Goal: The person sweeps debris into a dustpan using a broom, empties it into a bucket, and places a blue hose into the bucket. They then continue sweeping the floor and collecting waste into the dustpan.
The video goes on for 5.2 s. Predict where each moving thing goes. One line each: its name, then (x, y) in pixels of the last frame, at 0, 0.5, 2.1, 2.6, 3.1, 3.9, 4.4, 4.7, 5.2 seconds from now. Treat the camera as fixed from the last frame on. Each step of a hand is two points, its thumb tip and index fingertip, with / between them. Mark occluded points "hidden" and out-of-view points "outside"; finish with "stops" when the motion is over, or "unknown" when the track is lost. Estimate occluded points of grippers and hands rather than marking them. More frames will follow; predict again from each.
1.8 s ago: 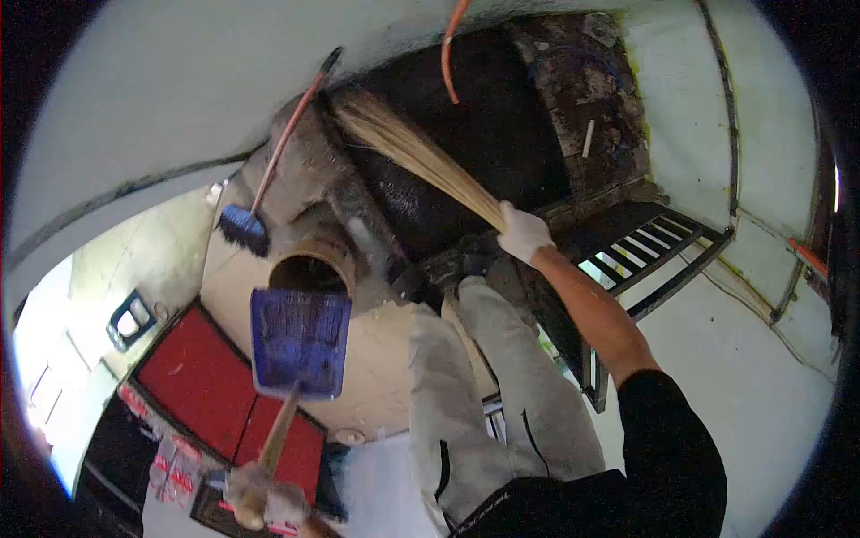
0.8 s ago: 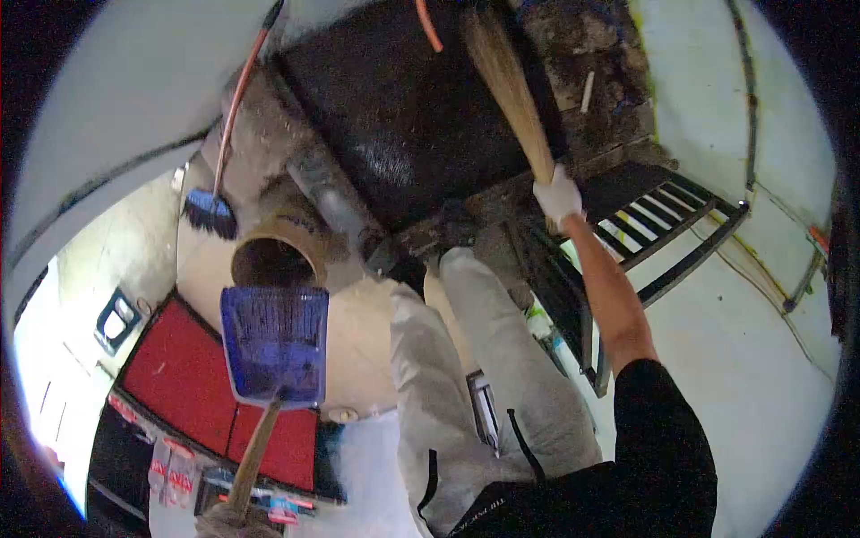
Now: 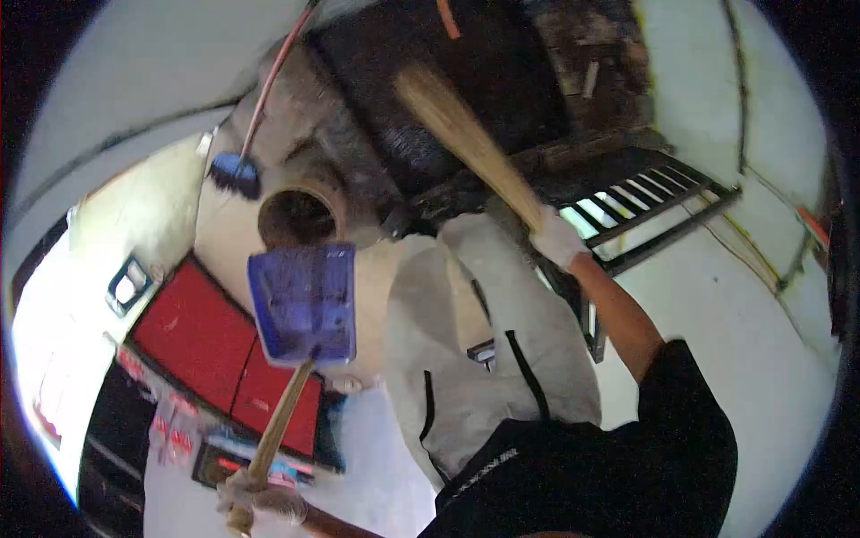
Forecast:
straw stick broom: (477, 148) (553, 160) hidden (662, 146) (645, 87) (642, 129) (676, 129) (697, 117) (687, 99)
blue dustpan with wooden handle: (304, 309) (272, 301) hidden (350, 208) (369, 217) (410, 182) (500, 92) (489, 74) (503, 65)
left hand: (236, 491)/(236, 491) (190, 447)/(179, 452) unknown
right hand: (537, 232)/(545, 216) (581, 225)/(589, 217) unknown

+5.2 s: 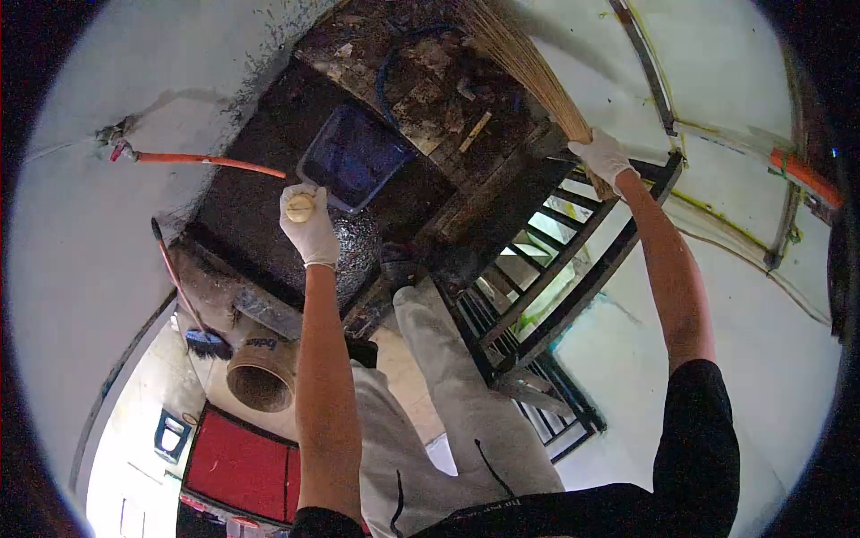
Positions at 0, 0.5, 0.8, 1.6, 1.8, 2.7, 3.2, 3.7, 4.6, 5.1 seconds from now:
straw stick broom: (544, 87) (532, 104) (544, 121) (537, 186) (534, 182) (531, 186) (576, 189) (652, 281) (594, 451) outside
curved blue hose: (400, 44) (400, 44) (400, 44) (400, 44) (400, 44) (453, 51) outside hidden hidden hidden
left hand: (326, 190)/(313, 192) (310, 224)/(292, 208) (308, 225)/(297, 209) (383, 207)/(384, 195) (384, 173)/(380, 167) (380, 105)/(371, 104) (417, 30)/(411, 42) outside unknown
right hand: (572, 144)/(589, 143) (556, 172)/(569, 170) (558, 184)/(575, 182) (564, 272)/(571, 246) (566, 272)/(579, 232) (561, 275)/(575, 237) (591, 320)/(606, 276) (635, 418)/(659, 365) (593, 504)/(624, 456) outside

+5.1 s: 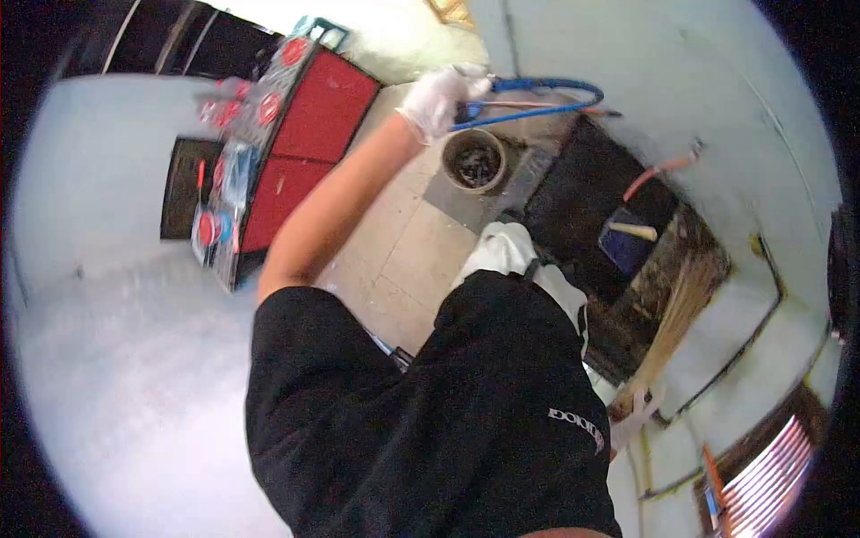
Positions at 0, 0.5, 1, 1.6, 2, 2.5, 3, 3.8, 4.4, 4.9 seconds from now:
straw stick broom: (671, 330) (671, 284) (627, 253) (568, 208) (554, 195) (570, 210) (563, 221) (561, 215) (574, 228) (599, 285)
curved blue hose: (595, 94) (491, 118) (481, 108) (481, 125) (480, 134) (489, 142) (498, 147) (505, 155) stops
left hand: (485, 83)/(489, 82) (417, 116)/(422, 113) (407, 148)/(408, 145) (428, 187)/(424, 185) (426, 194)/(427, 198) (437, 188)/(437, 191) (461, 183)/(459, 187) (466, 174)/(463, 177) (486, 157)/(488, 150) (599, 181)/(604, 181)
right hand: (633, 384)/(664, 374) (649, 358)/(673, 347) (618, 328)/(650, 319) (572, 255)/(601, 251) (563, 240)/(594, 234) (576, 253)/(604, 246) (571, 262)/(598, 256) (564, 239)/(593, 242) (576, 259)/(589, 267) (597, 323)/(592, 327)

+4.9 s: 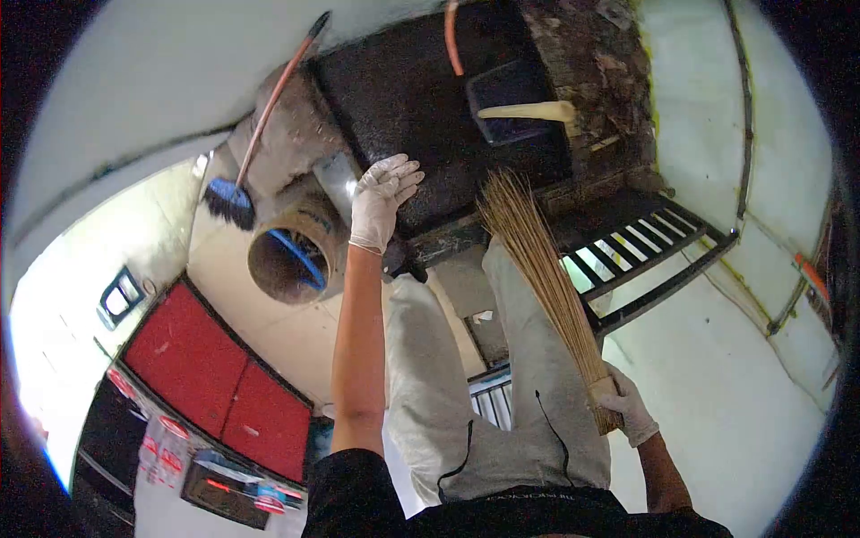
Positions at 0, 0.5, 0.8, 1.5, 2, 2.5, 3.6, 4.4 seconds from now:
straw stick broom: (558, 299) (649, 273) (683, 227) (648, 139) (682, 159) (634, 171) (627, 191) (657, 235)
left hand: (397, 174)/(403, 157) (516, 113)/(514, 130) (547, 84)/(553, 98) (553, 99)/(550, 94) (559, 97)/(557, 95) (567, 100)/(557, 98) (558, 99)/(548, 96) (550, 101)/(545, 102)
right hand: (600, 398)/(597, 364) (673, 373)/(650, 348) (694, 306)/(689, 289) (656, 203)/(659, 187) (676, 210)/(677, 200) (647, 245)/(645, 227) (622, 257)/(619, 243) (653, 291)/(648, 278)

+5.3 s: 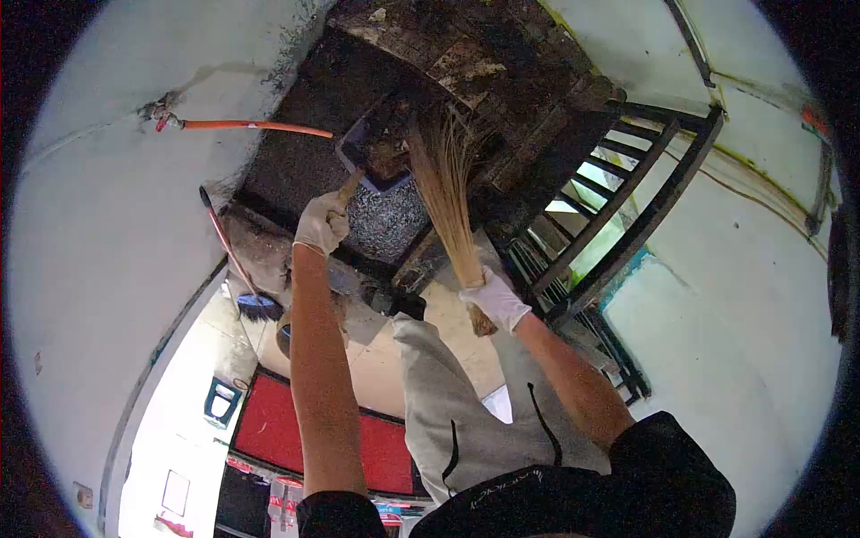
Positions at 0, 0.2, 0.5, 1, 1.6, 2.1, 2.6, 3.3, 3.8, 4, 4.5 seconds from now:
straw stick broom: (451, 226) (438, 246) (481, 248) (457, 227) (438, 194) (439, 223) (431, 224) (438, 198) (455, 191) (438, 194) (466, 201)
blue dustpan with wooden handle: (378, 145) (374, 145) (378, 147) (377, 147) (381, 148) (360, 154) stops
small pale stick: (457, 117) (457, 117) (457, 117) (415, 105) (411, 98) (411, 98) (411, 98) (397, 100) (393, 98) (392, 97) (379, 114)
right hand: (459, 289)/(465, 274) (461, 321)/(462, 300) (489, 323)/(493, 308) (472, 298)/(475, 277) (466, 264)/(478, 229) (488, 313)/(495, 267) (468, 296)/(478, 264) (473, 262)/(477, 244) (493, 277)/(496, 248) (472, 264)/(475, 240) (539, 299)/(537, 265)

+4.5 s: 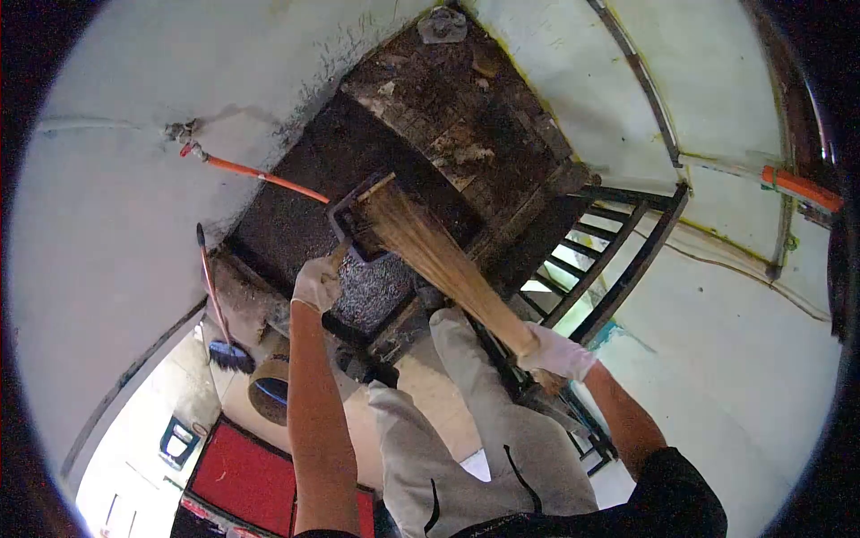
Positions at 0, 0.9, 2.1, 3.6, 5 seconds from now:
straw stick broom: (457, 278) (479, 144) (493, 126) (513, 113) (480, 229)
blue dustpan with wooden handle: (365, 219) (366, 215) (368, 167) (364, 172) (369, 182)
small pale stick: (376, 187) (375, 185) (367, 144) stops
left hand: (331, 259)/(334, 260) (331, 261)/(331, 254) (323, 195)/(315, 199) (321, 200)/(310, 205) (320, 203)/(308, 208)
right hand: (519, 367)/(517, 337) (519, 202)/(527, 178) (545, 176)/(543, 144) (565, 177)/(565, 146) (565, 272)/(550, 232)

